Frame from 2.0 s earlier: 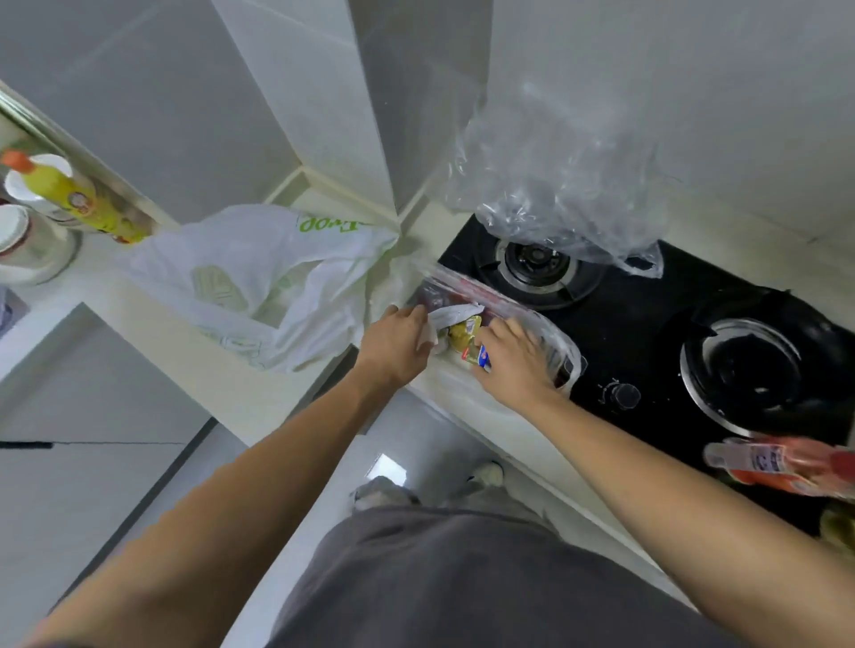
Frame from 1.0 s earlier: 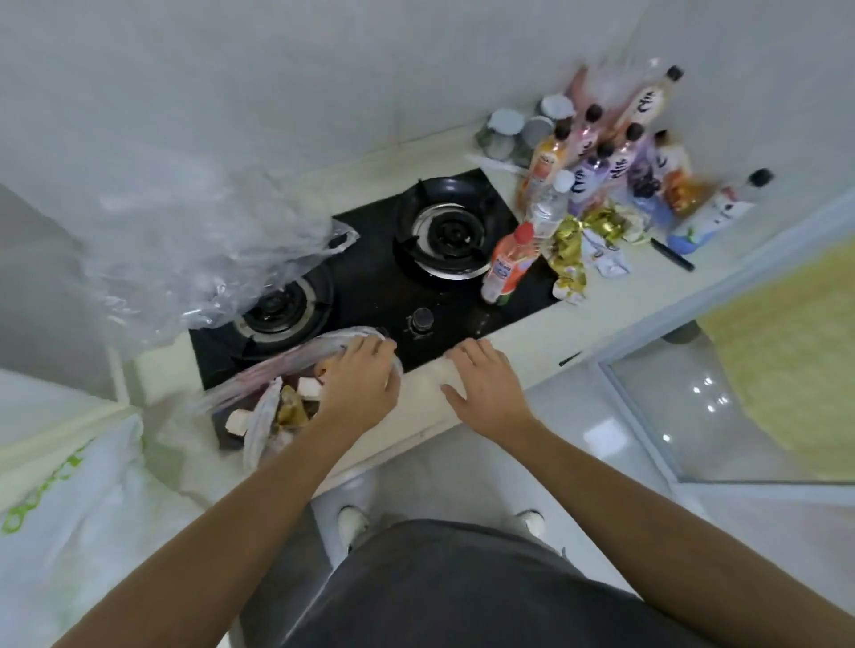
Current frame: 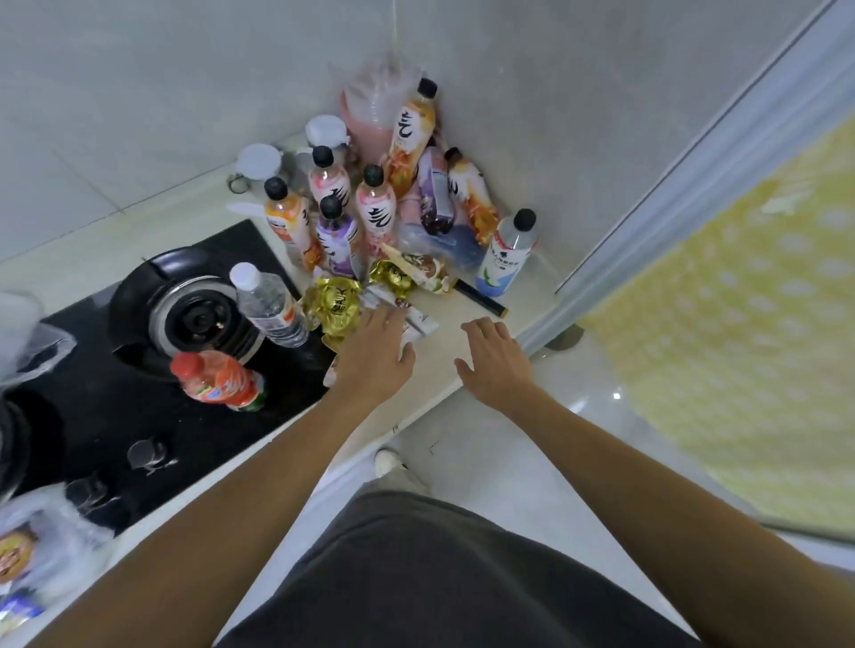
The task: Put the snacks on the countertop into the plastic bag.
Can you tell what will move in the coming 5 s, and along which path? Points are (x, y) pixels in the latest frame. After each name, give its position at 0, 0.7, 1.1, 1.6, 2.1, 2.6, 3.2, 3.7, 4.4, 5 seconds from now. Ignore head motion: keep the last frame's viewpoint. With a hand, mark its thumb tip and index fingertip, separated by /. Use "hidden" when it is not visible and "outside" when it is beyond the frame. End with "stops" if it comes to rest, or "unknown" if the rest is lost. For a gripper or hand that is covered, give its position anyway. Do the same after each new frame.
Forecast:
cream and orange snack packet: (421, 269) (413, 276) (424, 284) (380, 346) (177, 619) outside outside outside stops
black stick snack packet: (480, 298) (479, 307) (485, 311) (444, 330) (263, 511) (5, 630) outside (11, 606) stops
left hand: (406, 344)/(400, 317) (425, 297)/(432, 267) (441, 300)/(440, 268) (409, 355)/(385, 316) (198, 634)/(140, 635) outside outside outside (307, 494)/(301, 446) (376, 329)/(361, 291)
right hand: (457, 358)/(466, 323) (502, 346)/(501, 326) (499, 325)/(498, 322) (455, 340)/(459, 336) (270, 529)/(270, 528) outside outside outside (341, 484)/(353, 436) (422, 328)/(419, 296)

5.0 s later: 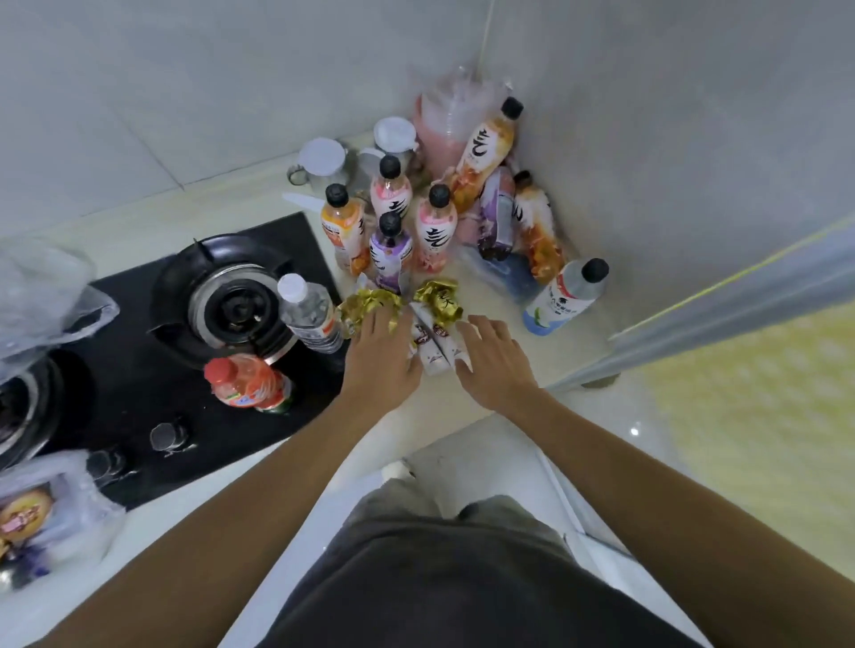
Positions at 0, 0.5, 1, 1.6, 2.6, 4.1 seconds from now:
large gold foil snack packet: (367, 309) (359, 309) (384, 350) (281, 542) outside outside
gold foil snack packet: (438, 299) (443, 302) (447, 317) (336, 462) outside outside
left hand: (414, 357)/(404, 314) (395, 340)/(402, 302) (402, 392)/(401, 357) (289, 571)/(286, 540) outside (88, 557)/(101, 504)
right hand: (461, 363)/(462, 327) (458, 326)/(445, 306) (470, 330)/(448, 309) (363, 490)/(333, 474) outside (146, 560)/(173, 506)

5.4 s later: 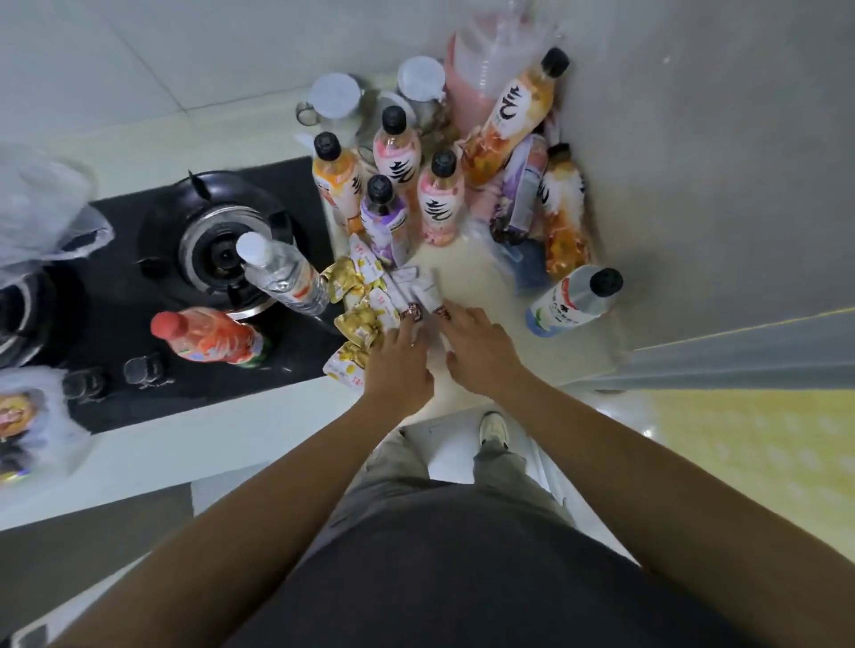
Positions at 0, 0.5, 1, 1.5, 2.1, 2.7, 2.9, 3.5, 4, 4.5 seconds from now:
white stick packet with brown logo: (407, 302) (422, 320) (282, 411) (67, 552) outside outside outside outside stops
white stick packet with brown logo: (430, 297) (483, 320) (430, 352) (133, 495) outside outside outside outside stops
left hand: (424, 374)/(421, 331) (420, 367)/(428, 328) (393, 412)/(390, 385) (86, 593)/(67, 578) outside outside outside outside (260, 485)/(253, 440) (355, 397)/(345, 366)
right hand: (453, 359)/(438, 316) (501, 363)/(495, 344) (451, 382)/(445, 367) (166, 517)/(139, 511) outside outside outside outside (329, 523)/(346, 476) (401, 409)/(397, 365)

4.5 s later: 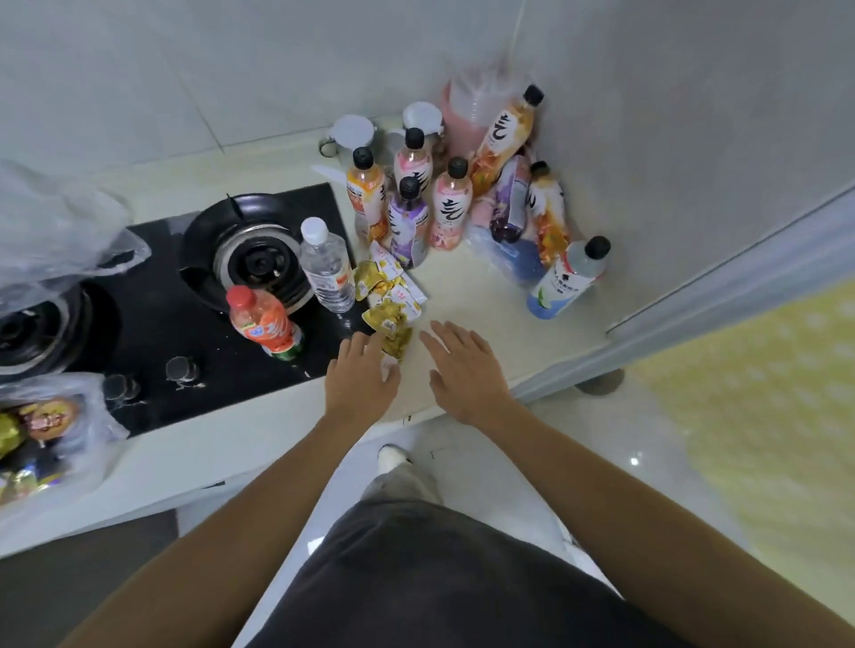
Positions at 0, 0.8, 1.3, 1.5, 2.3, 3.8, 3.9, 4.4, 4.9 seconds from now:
gold and white snack packet: (391, 343) (404, 349) (417, 356) (413, 361) (137, 540) outside outside outside outside
gold and white snack packet: (387, 315) (413, 323) (438, 318) (439, 322) (178, 461) (20, 437) (20, 439) (34, 453) (34, 453)
left hand: (392, 368)/(380, 343) (418, 361)/(393, 340) (432, 363)/(405, 352) (429, 365)/(402, 356) (147, 549)/(106, 570) outside outside (100, 451)/(101, 419) (331, 397)/(326, 362)
right hand: (435, 375)/(427, 337) (442, 331)/(421, 309) (462, 337)/(446, 308) (468, 338)/(449, 310) (200, 492)/(173, 469) outside outside (123, 440)/(134, 409) (381, 390)/(389, 360)

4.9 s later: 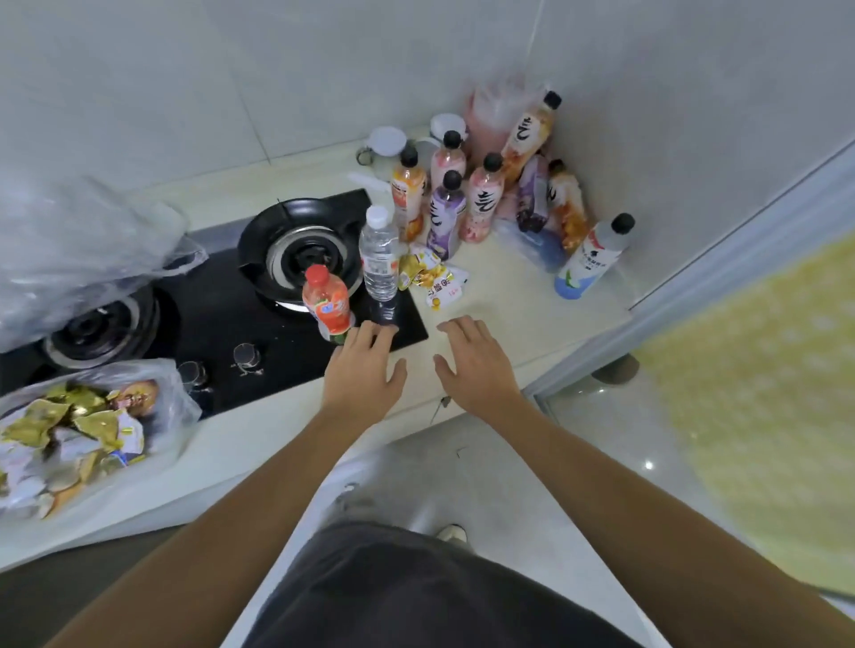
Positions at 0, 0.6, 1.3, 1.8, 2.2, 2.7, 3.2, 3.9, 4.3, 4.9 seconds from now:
gold and white snack packet: (421, 269) (416, 254) (441, 306) (452, 308) (454, 311) (455, 318) (455, 312) (263, 516) (54, 595) outside
gold and white snack packet: (445, 286) (445, 286) (473, 327) (484, 335) (487, 333) (497, 340) (501, 319) (317, 446) (129, 508) (54, 451)
plain white stick packet: hidden hidden (487, 281) (493, 287) (490, 288) (478, 306) (500, 297) (317, 414) (124, 472) (30, 417)
left hand: (397, 364)/(390, 334) (449, 287)/(438, 255) (469, 342)/(462, 306) (481, 334)/(455, 300) (472, 313)/(436, 314) (475, 324)/(444, 326) (470, 315)/(456, 322) (280, 512)/(274, 517) (66, 595)/(57, 608) outside
right hand: (439, 359)/(444, 332) (465, 297)/(454, 266) (524, 315)/(513, 297) (497, 304)/(500, 290) (500, 305)/(503, 299) (489, 327)/(497, 315) (500, 316)/(498, 295) (324, 434)/(311, 426) (143, 490)/(124, 474) (71, 430)/(24, 403)

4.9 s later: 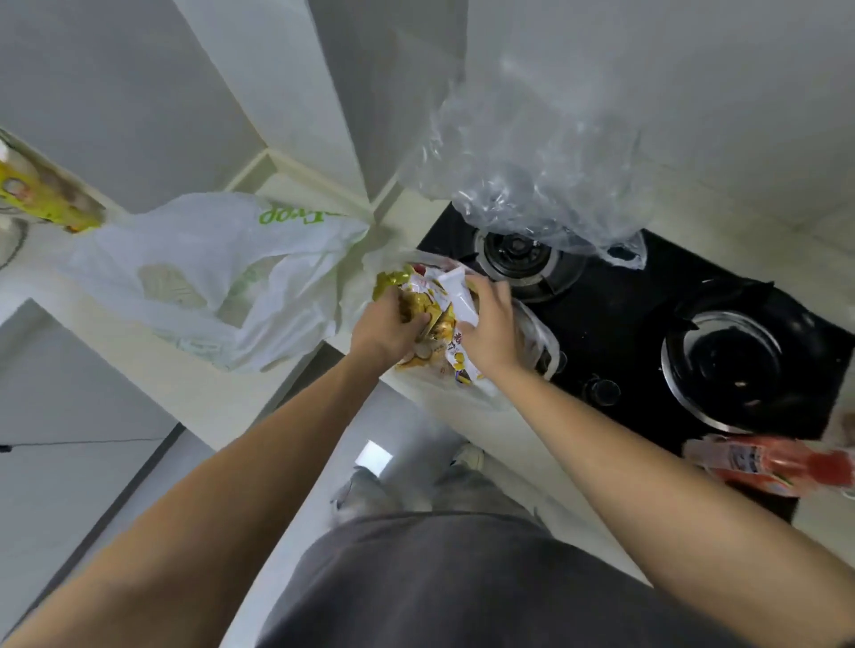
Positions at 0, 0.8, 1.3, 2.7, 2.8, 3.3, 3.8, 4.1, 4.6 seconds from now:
translucent plastic bag with red print: (461, 327) (461, 327) (461, 327) (439, 327) (443, 331) (449, 315) (481, 286) (607, 259) (791, 162)
gold and white snack packet: (454, 345) (434, 321) (438, 336) (438, 336) (438, 336) hidden hidden hidden hidden
plain white stick packet: (462, 305) (451, 288) (462, 318) (462, 318) (462, 318) hidden hidden hidden hidden
left hand: (426, 315)/(404, 306) (416, 325)/(430, 285) (380, 304)/(379, 270) (371, 290)/(365, 291) (381, 285)/(375, 286) (445, 189)/(430, 212) (545, 3)/(540, 49) outside outside
right hand: (466, 332)/(465, 289) (436, 327)/(457, 294) (489, 346)/(512, 311) (484, 302)/(474, 294) (485, 287)/(477, 276) (534, 181)/(522, 160) (706, 54)/(678, 12) outside outside

